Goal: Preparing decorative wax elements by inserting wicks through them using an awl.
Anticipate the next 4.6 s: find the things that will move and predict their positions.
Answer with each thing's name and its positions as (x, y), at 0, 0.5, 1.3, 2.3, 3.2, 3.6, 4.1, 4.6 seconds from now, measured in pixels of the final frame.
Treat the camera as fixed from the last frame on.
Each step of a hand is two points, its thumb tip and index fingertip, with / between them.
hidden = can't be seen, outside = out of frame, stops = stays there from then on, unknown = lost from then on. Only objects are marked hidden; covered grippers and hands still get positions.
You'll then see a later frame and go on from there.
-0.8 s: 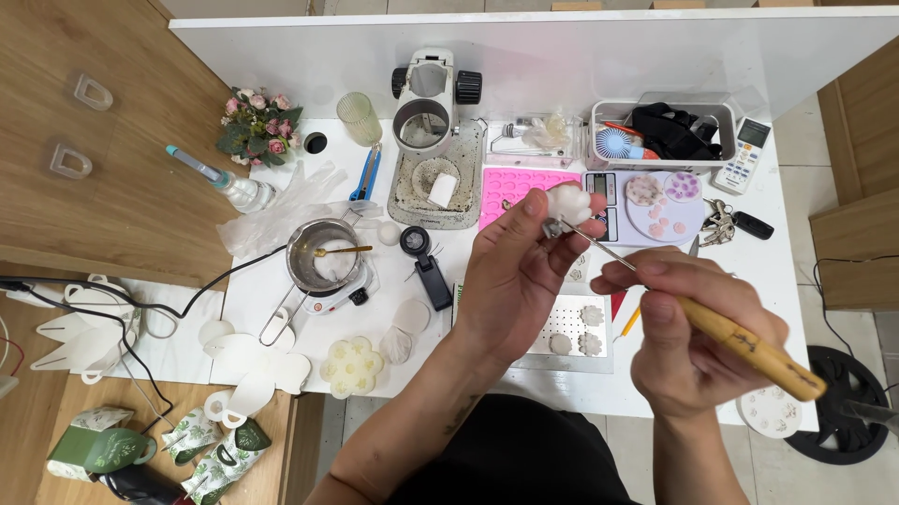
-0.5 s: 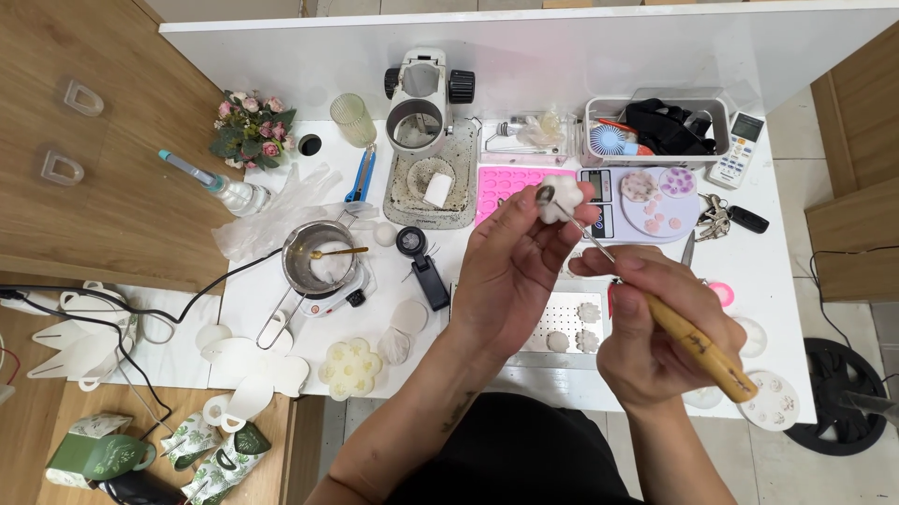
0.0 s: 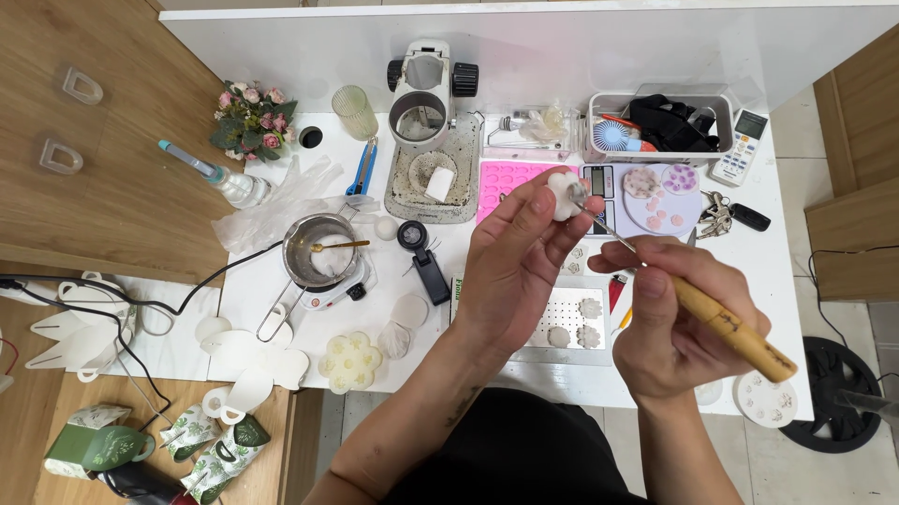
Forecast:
wooden-handled awl: (690, 296) (706, 273) hidden (654, 255) (773, 287) (743, 286) (739, 273) (743, 286)
white wax flower: (566, 195) (561, 201) (614, 243) (618, 264) (586, 231) (588, 240) (590, 245) (595, 247)
left hand: (536, 198)/(560, 175) (541, 211)/(553, 191) (622, 276)/(610, 233) (619, 303)/(620, 248) (599, 258)/(592, 212) (594, 262)/(600, 219) (598, 265)/(611, 212) (605, 268)/(611, 214)
right hand: (656, 268)/(663, 247) (673, 249)/(665, 242) (664, 224)/(641, 221) (654, 230)/(622, 210) (811, 298)/(781, 277) (793, 287)/(762, 296) (791, 256)/(768, 284) (793, 278)/(769, 293)

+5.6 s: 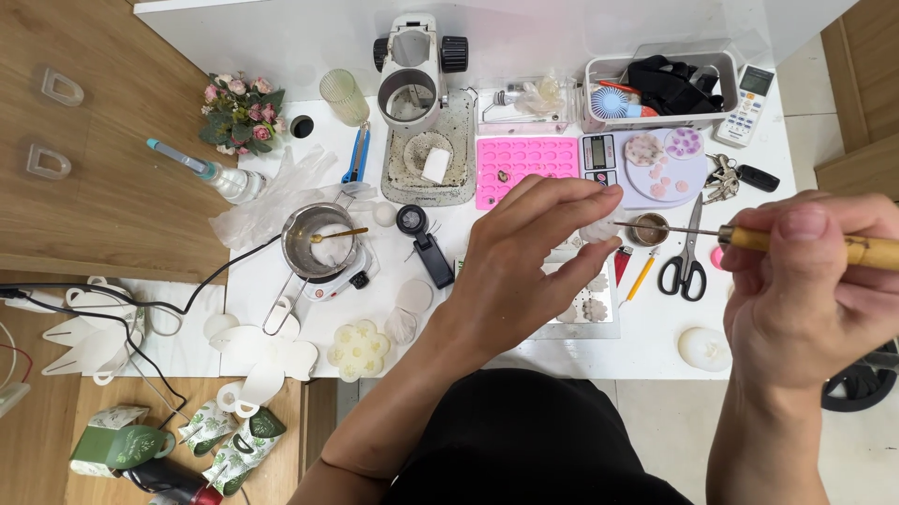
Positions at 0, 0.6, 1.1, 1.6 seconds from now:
wooden-handled awl: (756, 240) (756, 220) (741, 215) (785, 219)
left hand: (608, 246)/(616, 191) (609, 252)/(618, 198) (622, 254)/(623, 203) (618, 256)/(617, 210)
right hand: (809, 219)/(783, 247) (806, 192)/(769, 241) (788, 189)/(735, 229) (846, 179)/(793, 225)

